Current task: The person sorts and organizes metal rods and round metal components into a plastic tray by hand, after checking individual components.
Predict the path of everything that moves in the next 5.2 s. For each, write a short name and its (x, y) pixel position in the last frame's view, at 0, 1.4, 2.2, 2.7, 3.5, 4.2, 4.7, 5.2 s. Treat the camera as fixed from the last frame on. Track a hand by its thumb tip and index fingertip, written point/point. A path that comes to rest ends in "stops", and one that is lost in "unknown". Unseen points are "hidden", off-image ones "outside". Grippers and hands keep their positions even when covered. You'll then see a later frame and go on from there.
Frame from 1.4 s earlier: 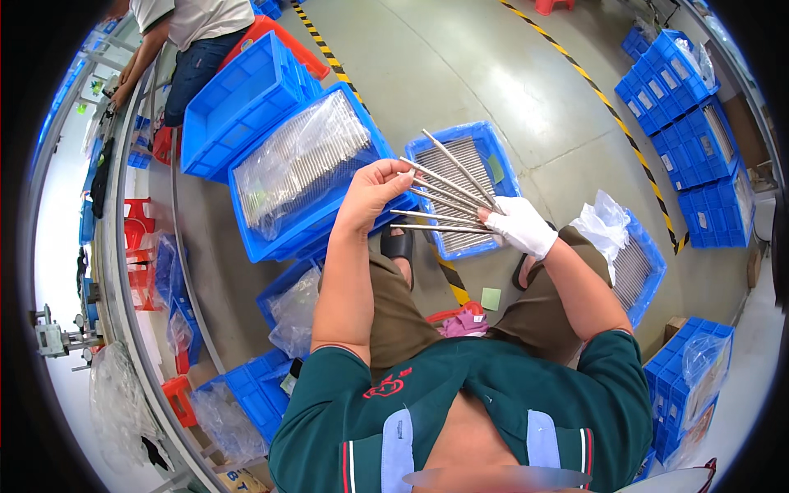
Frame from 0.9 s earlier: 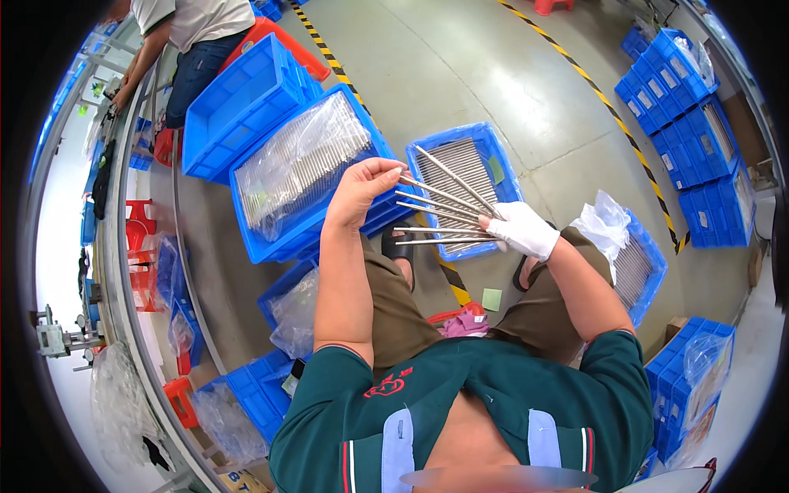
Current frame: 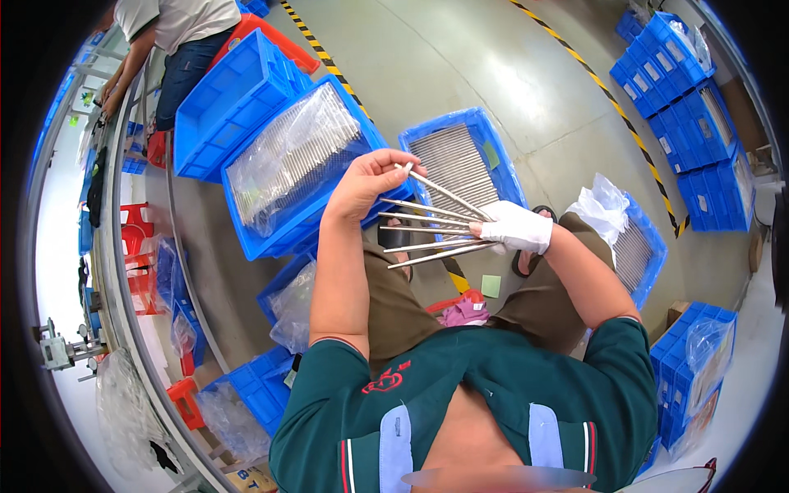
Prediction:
round metal ring gauge: (406, 169) (372, 170) (374, 177) (373, 180) (380, 182) (376, 182) (385, 183) (399, 176)
bunch of metal rods: (438, 222) (451, 194) hidden hidden hidden hidden hidden hidden
left hand: (404, 168)/(413, 159) (366, 166)/(378, 162) (368, 174)/(379, 171) (367, 177)/(378, 174) (373, 179)/(385, 175) (368, 178)/(381, 177) (375, 180)/(387, 178) (390, 168)/(405, 168)
right hand: (470, 230)/(483, 239) (478, 195)/(474, 198) (449, 179)/(447, 180) (455, 184)/(456, 179) (458, 186)/(459, 187) (450, 178)/(451, 178) (487, 161)/(490, 169) (490, 140)/(494, 152)

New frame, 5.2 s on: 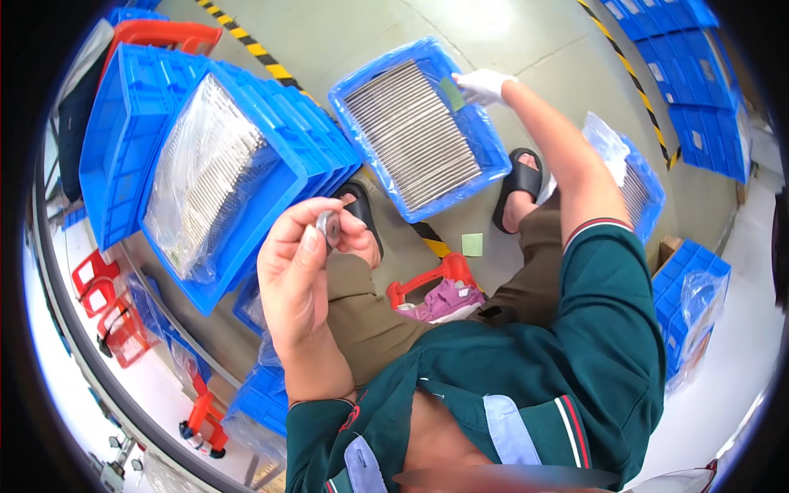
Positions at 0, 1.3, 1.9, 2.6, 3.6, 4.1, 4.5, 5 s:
round metal ring gauge: (329, 228) (348, 164) (348, 168) (354, 163) (354, 156) (403, 120) (340, 118) (301, 165)
bunch of metal rods: hidden hidden hidden (574, 230) (574, 233) (647, 194) (484, 80) (402, 113)
left hand: (311, 229)/(335, 202) (342, 151)/(350, 156) (340, 154)/(349, 159) (347, 147)/(357, 152) (335, 145)/(350, 149) (387, 110)/(410, 111) (323, 111)/(345, 105) (288, 124)/(308, 139)
right hand: (451, 76)/(456, 87) (608, 214)/(608, 210) (599, 220)/(600, 214) (583, 242)/(582, 238) (570, 242)/(574, 241) (638, 222)/(626, 225) (513, 131)/(513, 138) (442, 146)/(447, 151)

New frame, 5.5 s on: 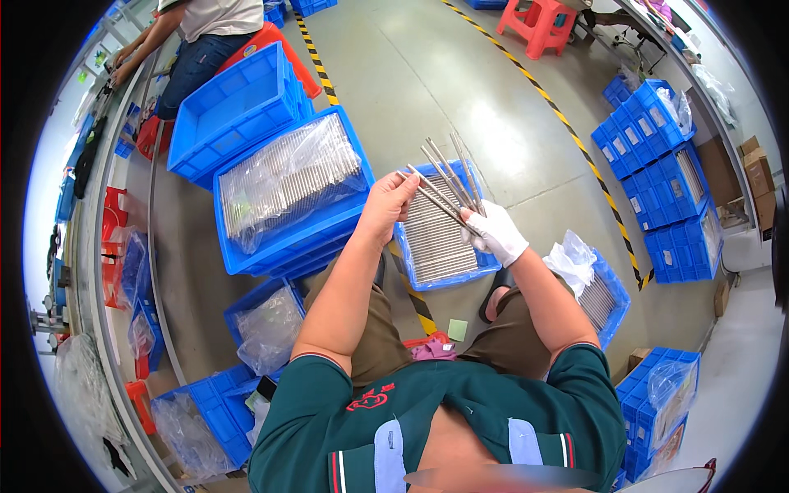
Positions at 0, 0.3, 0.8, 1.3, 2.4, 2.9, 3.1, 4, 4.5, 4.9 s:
bunch of metal rods: (449, 189) (448, 188) (433, 205) (457, 186) (527, 166) (489, 208) (487, 208) (422, 218) (477, 173) (454, 184)
left hand: (415, 175)/(421, 185) (385, 163)/(395, 175) (396, 162)/(411, 171) (342, 148)/(353, 156) (442, 192)/(445, 194) (457, 206)/(462, 216) (440, 193)/(440, 203) (364, 150)/(362, 168) (396, 170)/(409, 175) (394, 164)/(408, 163)
right hand: (463, 210)/(465, 218) (466, 204)/(464, 214) (456, 222)/(454, 240) (482, 213)/(480, 227) (510, 157)/(503, 175) (523, 162)/(522, 154) (551, 167)/(532, 170) (439, 245)/(449, 251) (489, 200)/(485, 211) (478, 212)/(480, 211)

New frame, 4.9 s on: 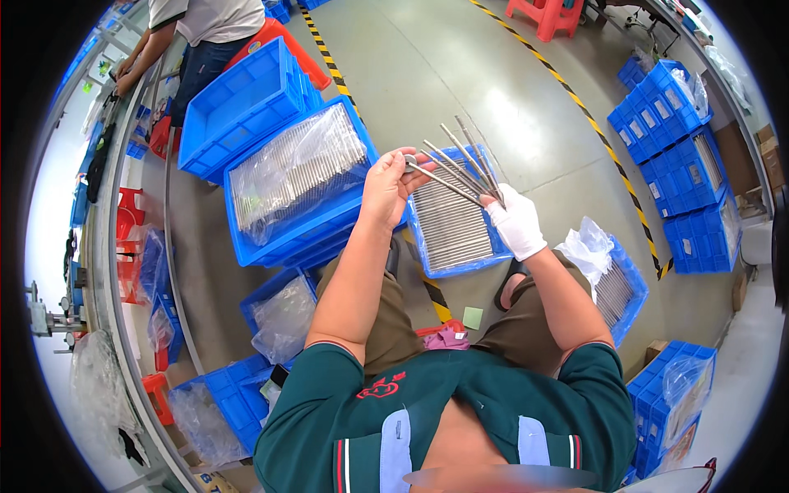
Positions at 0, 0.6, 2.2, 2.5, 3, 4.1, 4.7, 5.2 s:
round metal ring gauge: (409, 163) (406, 166) (410, 177) (402, 166) (384, 163) (406, 176) (378, 161) (382, 173)
bunch of metal rods: (461, 170) (460, 171) (455, 177) (451, 184) (447, 194) (435, 228) (480, 180) (476, 196)
left hand: (398, 151)/(413, 150) (402, 160)/(412, 154) (411, 175)/(412, 170) (398, 162)/(405, 166) (390, 164)/(395, 165) (400, 172)/(408, 172) (373, 155)/(382, 156) (378, 167)/(386, 166)
right hand: (487, 199)/(489, 197) (483, 198)/(489, 198) (480, 198)/(492, 202) (477, 204)/(490, 209) (475, 210)/(482, 212) (461, 235)/(472, 245) (495, 211)/(499, 215) (484, 208)/(495, 208)

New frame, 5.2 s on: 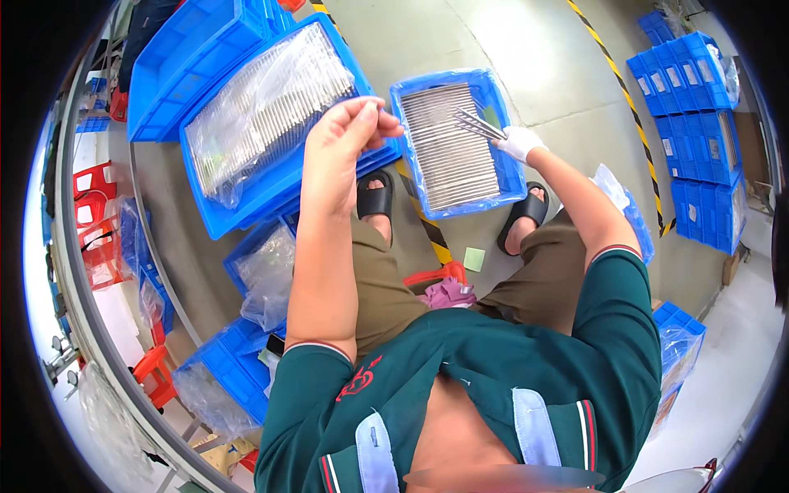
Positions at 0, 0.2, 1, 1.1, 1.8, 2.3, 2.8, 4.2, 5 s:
round metal ring gauge: (376, 113) (361, 132) (360, 151) (360, 153) (353, 164) (377, 153) (431, 132) (378, 152) (400, 137)
bunch of metal rods: (482, 128) (458, 127) (435, 110) hidden hidden hidden hidden hidden hidden
left hand: (371, 107)/(382, 104) (357, 124)/(368, 117) (352, 146)/(365, 146) (351, 149)/(364, 147) (345, 161)/(359, 156) (365, 149)/(378, 143) (429, 119)/(437, 123) (379, 134)/(380, 144) (403, 117)/(409, 127)
right hand: (492, 143)/(502, 142) (470, 138)/(481, 135) (444, 110)/(444, 110) (441, 108)/(440, 108) (453, 105)/(461, 105) (462, 107)/(470, 107) (627, 268)/(629, 266) (600, 258)/(603, 251) (587, 268)/(579, 275)

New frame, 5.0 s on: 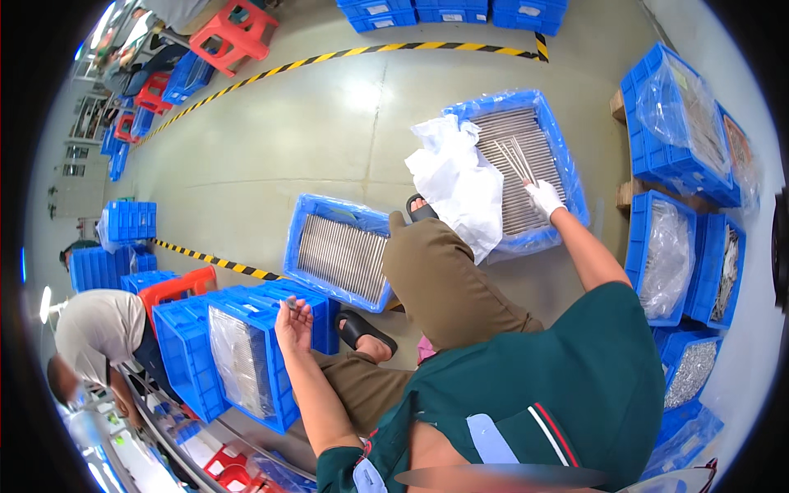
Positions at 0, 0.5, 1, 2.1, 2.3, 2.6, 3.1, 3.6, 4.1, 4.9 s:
round metal ring gauge: (293, 306) (280, 279) (266, 318) hidden hidden hidden hidden hidden (308, 277) (267, 304)
bunch of metal rods: (518, 164) (330, 183) (269, 274) (268, 289) (269, 287) (271, 292) (270, 290) (274, 228) (263, 212) (257, 266)
left hand: (280, 298)/(293, 295) (266, 285)/(279, 276) (257, 310)/(257, 302) (261, 320)/(258, 310) (260, 317)/(256, 306) (249, 312)/(254, 303) (221, 351)/(227, 345) (273, 284)/(280, 278) (283, 276)/(296, 265) (264, 302)/(262, 294)
right hand: (525, 183)/(531, 193) (356, 200)/(369, 201) (290, 280)/(298, 277) (290, 285)/(299, 285) (291, 285)/(299, 284) (295, 289)/(300, 288) (299, 286)/(304, 284) (271, 238)/(272, 245) (256, 229)/(265, 238) (284, 273)/(296, 277)

